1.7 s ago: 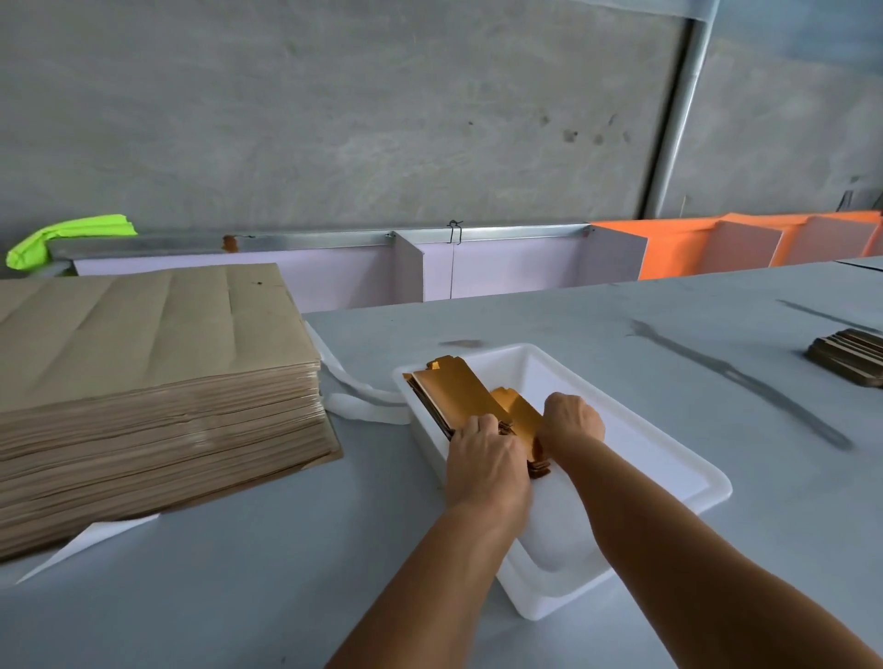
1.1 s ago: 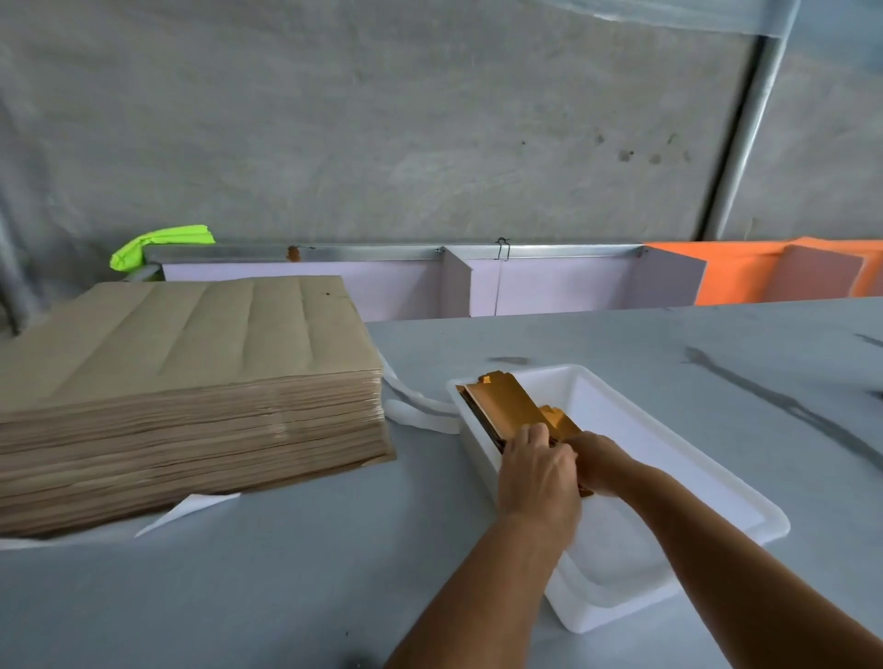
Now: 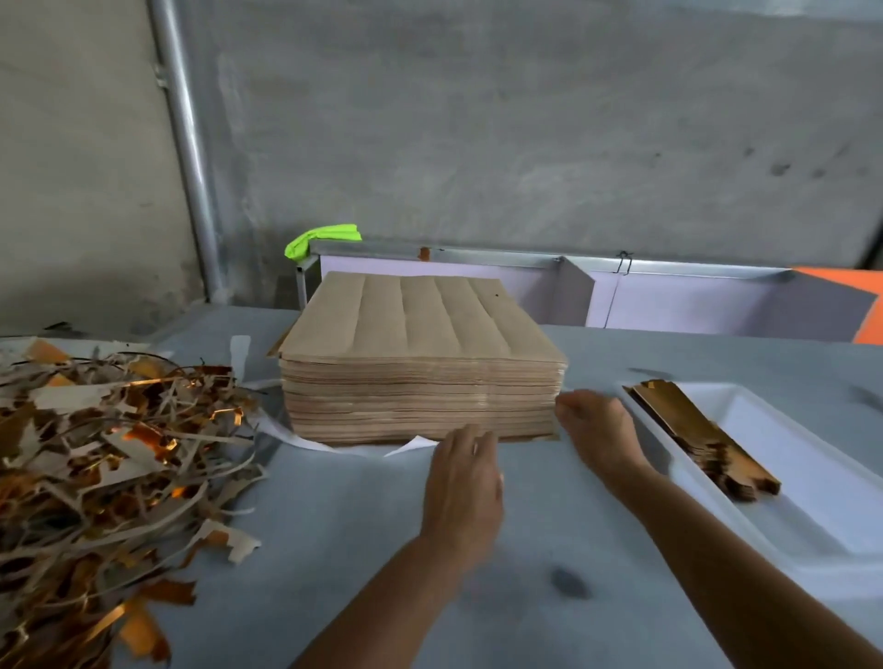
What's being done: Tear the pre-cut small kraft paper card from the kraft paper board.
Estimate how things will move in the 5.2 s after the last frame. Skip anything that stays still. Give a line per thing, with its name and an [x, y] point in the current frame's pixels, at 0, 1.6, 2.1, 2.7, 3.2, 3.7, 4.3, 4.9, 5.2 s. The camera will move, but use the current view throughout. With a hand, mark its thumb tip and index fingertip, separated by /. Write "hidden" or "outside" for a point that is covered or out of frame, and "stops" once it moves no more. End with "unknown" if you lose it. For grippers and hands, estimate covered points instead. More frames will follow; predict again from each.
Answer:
thin batch of pre-cut kraft boards: [418, 317] [418, 319] [417, 320] [418, 320] [416, 318] [418, 319] [397, 308] [435, 321] [454, 431]
left hand: [496, 468]/[496, 430] [417, 385]/[410, 344] [421, 387]/[411, 344] [423, 390]/[412, 343] [423, 381]/[412, 340] [421, 384]/[412, 341] [375, 314]/[415, 353] [352, 336]/[358, 316] [324, 471]/[325, 437]
right hand: [561, 406]/[560, 423] [563, 338]/[565, 335] [548, 331]/[553, 333] [550, 316]/[552, 313] [532, 317]/[531, 306] [545, 322]/[542, 321] [521, 239]/[523, 232] [606, 301]/[601, 292] [712, 518]/[696, 482]

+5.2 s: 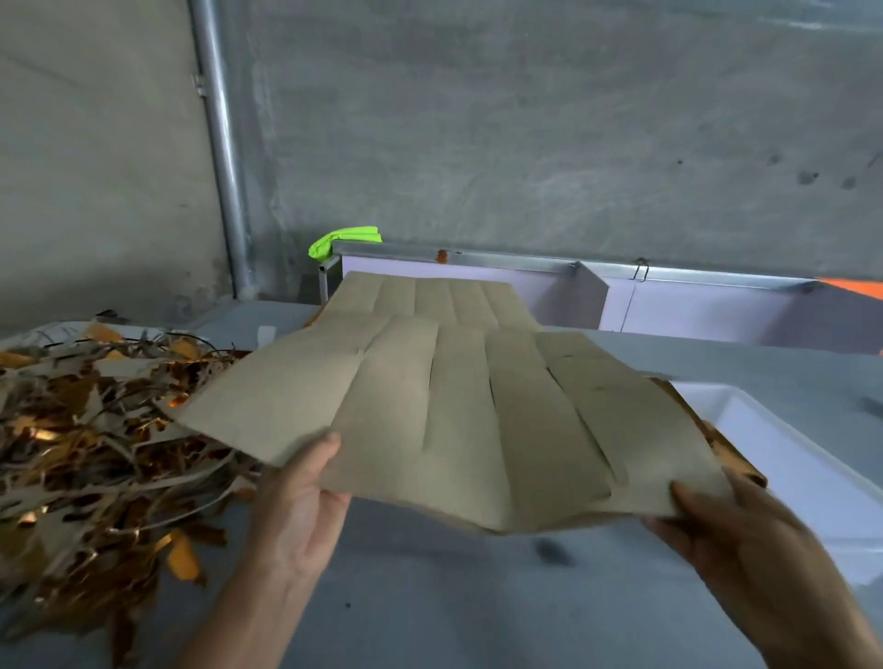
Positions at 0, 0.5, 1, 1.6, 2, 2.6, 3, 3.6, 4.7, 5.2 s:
thin batch of pre-cut kraft boards: [455, 414] [467, 614] [458, 603] [471, 607] [445, 602] [441, 608] [434, 604] [435, 610] [452, 616] [452, 616]
left hand: [337, 433]/[338, 405] outside/[326, 621] outside [440, 625]/[398, 541] outside [599, 658]/[579, 605] [576, 638]/[576, 626] [597, 648]/[596, 656] outside outside
right hand: [669, 485]/[655, 453] outside outside outside outside outside outside outside outside outside

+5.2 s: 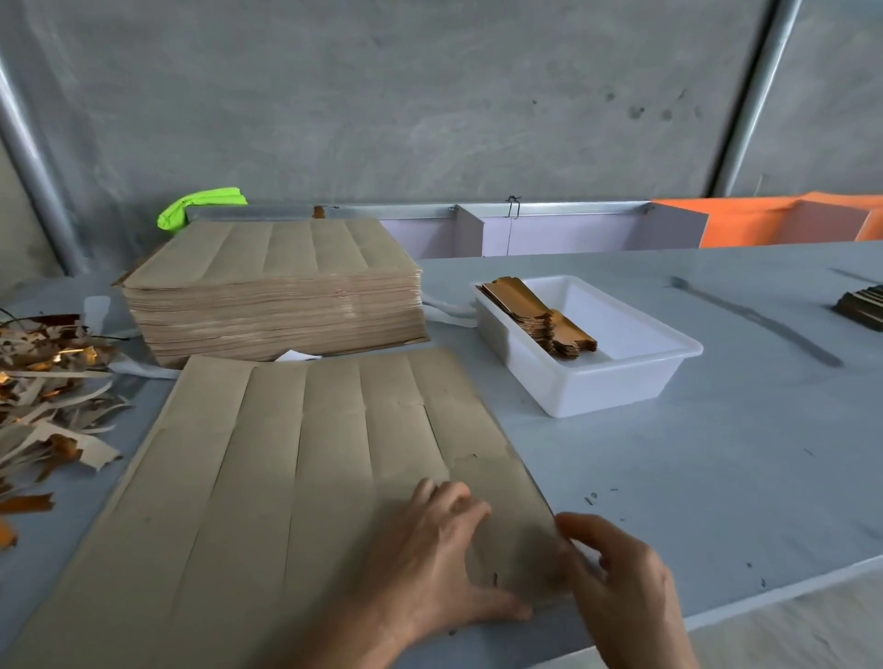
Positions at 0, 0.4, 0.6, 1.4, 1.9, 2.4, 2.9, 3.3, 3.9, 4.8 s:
thin batch of pre-cut kraft boards: [315, 490] [319, 490] [318, 494] [307, 494] [296, 494] [287, 495] [299, 496] [303, 493] [278, 492] [270, 488]
left hand: [531, 621]/[498, 503] [547, 603]/[511, 495] [555, 588]/[511, 492] [448, 473]/[449, 496] [443, 432]/[468, 447] [463, 474]/[464, 470] [497, 494]/[484, 521] [452, 427]/[472, 424] [405, 379]/[408, 384] [384, 397]/[396, 435]
right hand: [550, 545]/[539, 528] [570, 531]/[555, 513] [567, 525]/[550, 506] [552, 522]/[545, 515] [449, 504]/[465, 454] [497, 464]/[470, 447] [526, 492]/[522, 459] [535, 498]/[539, 454] [482, 448]/[497, 467] [469, 401]/[459, 394]

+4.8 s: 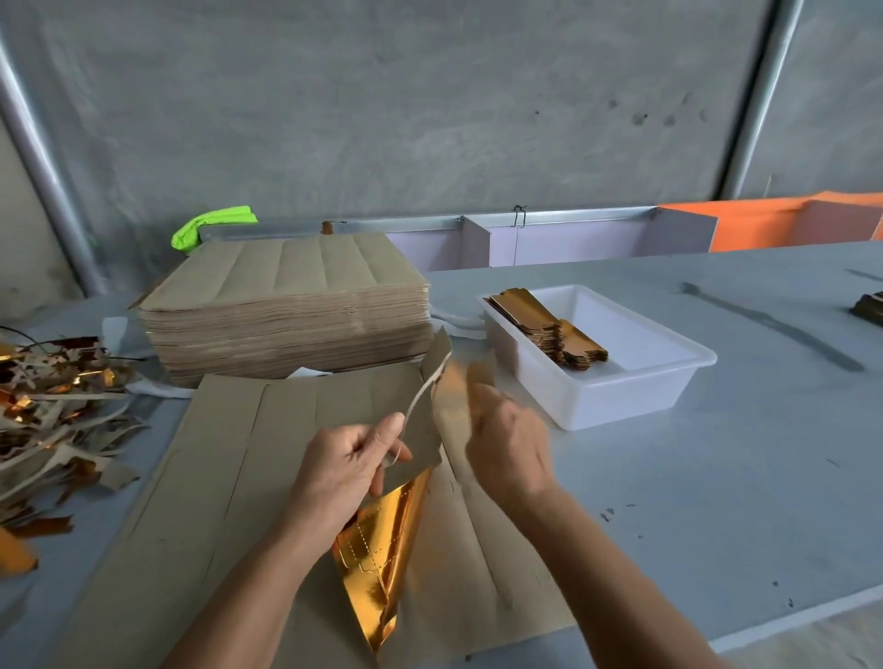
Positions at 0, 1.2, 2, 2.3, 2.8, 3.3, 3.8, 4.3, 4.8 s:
thin batch of pre-cut kraft boards: [283, 508] [285, 462] [298, 447] [285, 476] [301, 478] [309, 493] [334, 483] [299, 454] [297, 459]
small die-cut kraft card: hidden hidden hidden hidden [454, 438] [489, 425] [458, 404] [451, 375] [441, 383]
left hand: [394, 416]/[407, 453] [399, 401]/[401, 409] [399, 393]/[401, 407] [398, 401]/[401, 412] [442, 422]/[446, 426] [283, 415]/[296, 407] [345, 407]/[356, 398] [425, 358]/[409, 388] [393, 377]/[398, 405]
right hand: [479, 417]/[469, 410] [402, 396]/[405, 375] [439, 399]/[429, 390] [440, 416]/[423, 396] [432, 405]/[433, 421] [496, 423]/[502, 418] [462, 405]/[470, 383] [457, 374]/[459, 368] [453, 376]/[471, 357]

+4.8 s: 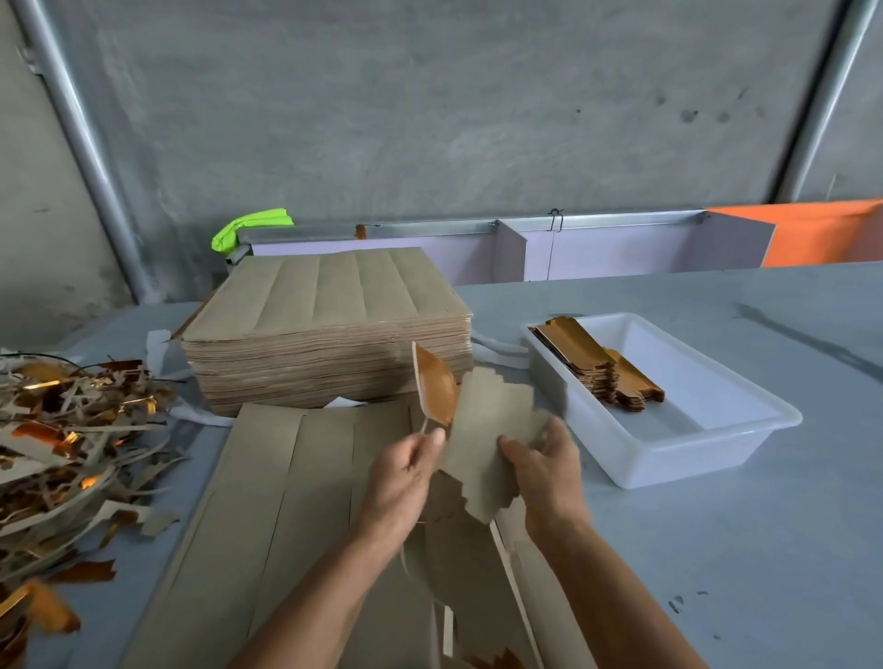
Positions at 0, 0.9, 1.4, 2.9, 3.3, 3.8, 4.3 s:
thin batch of pre-cut kraft boards: [338, 524] [328, 491] [363, 524] [369, 525] [378, 531] [380, 575] [373, 610]
small die-cut kraft card: [490, 439] [440, 383] [441, 376] [476, 438] [449, 437] [604, 462] [531, 567]
left hand: [440, 433]/[445, 464] [406, 423]/[410, 409] [397, 390]/[405, 413] [398, 385]/[395, 391] [397, 403]/[401, 396] [343, 414]/[362, 411] [411, 454]/[399, 486]
right hand: [504, 433]/[522, 410] [433, 397]/[432, 394] [428, 400]/[427, 398] [496, 402]/[494, 393] [485, 407]/[467, 432] [611, 452]/[640, 374] [524, 589]/[508, 594]

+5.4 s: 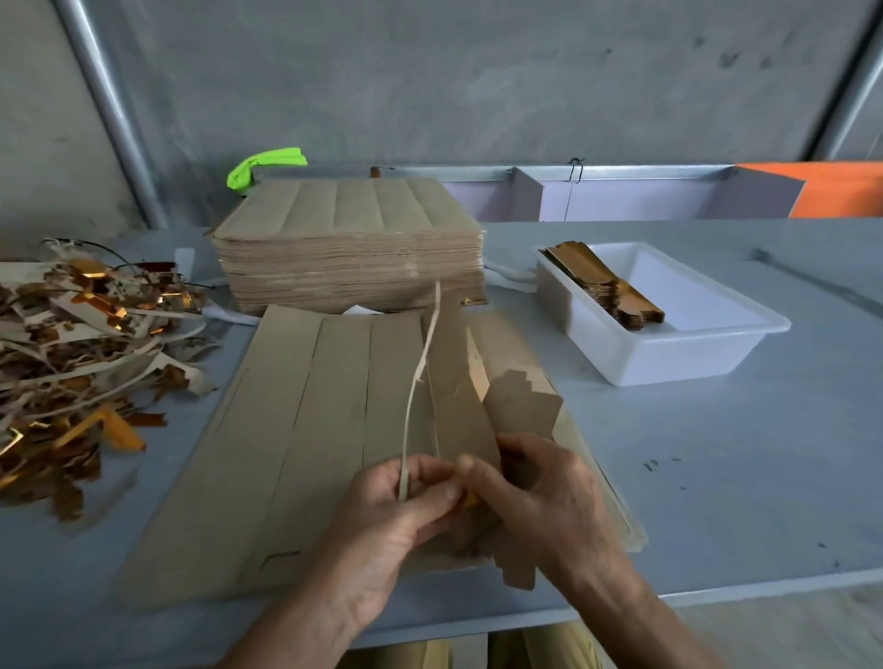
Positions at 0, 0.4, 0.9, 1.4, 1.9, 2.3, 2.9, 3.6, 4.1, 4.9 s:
thin batch of pre-cut kraft boards: [366, 441] [357, 431] [370, 442] [367, 437] [380, 449] [368, 445] [364, 433] [383, 448] [371, 439] [382, 418]
small die-cut kraft card: [521, 421] [521, 495] [496, 454] [506, 452] [481, 456] [460, 458] [493, 461] [469, 381] [453, 365] [443, 368]
left hand: [463, 490]/[471, 484] [425, 446]/[448, 447] [338, 401]/[361, 392] [290, 375]/[308, 373] [395, 412]/[396, 334] [403, 372]/[404, 357] [381, 350]/[358, 381] [433, 378]/[434, 362] [427, 338]/[405, 387] [420, 325]/[416, 355]
right hand: [448, 457]/[468, 467] [494, 447]/[498, 467] [513, 450]/[519, 458] [520, 435]/[511, 411] [472, 442]/[479, 421] [448, 445]/[447, 423] [490, 444]/[478, 426] [456, 361]/[462, 366] [455, 305]/[424, 351] [405, 366]/[418, 356]

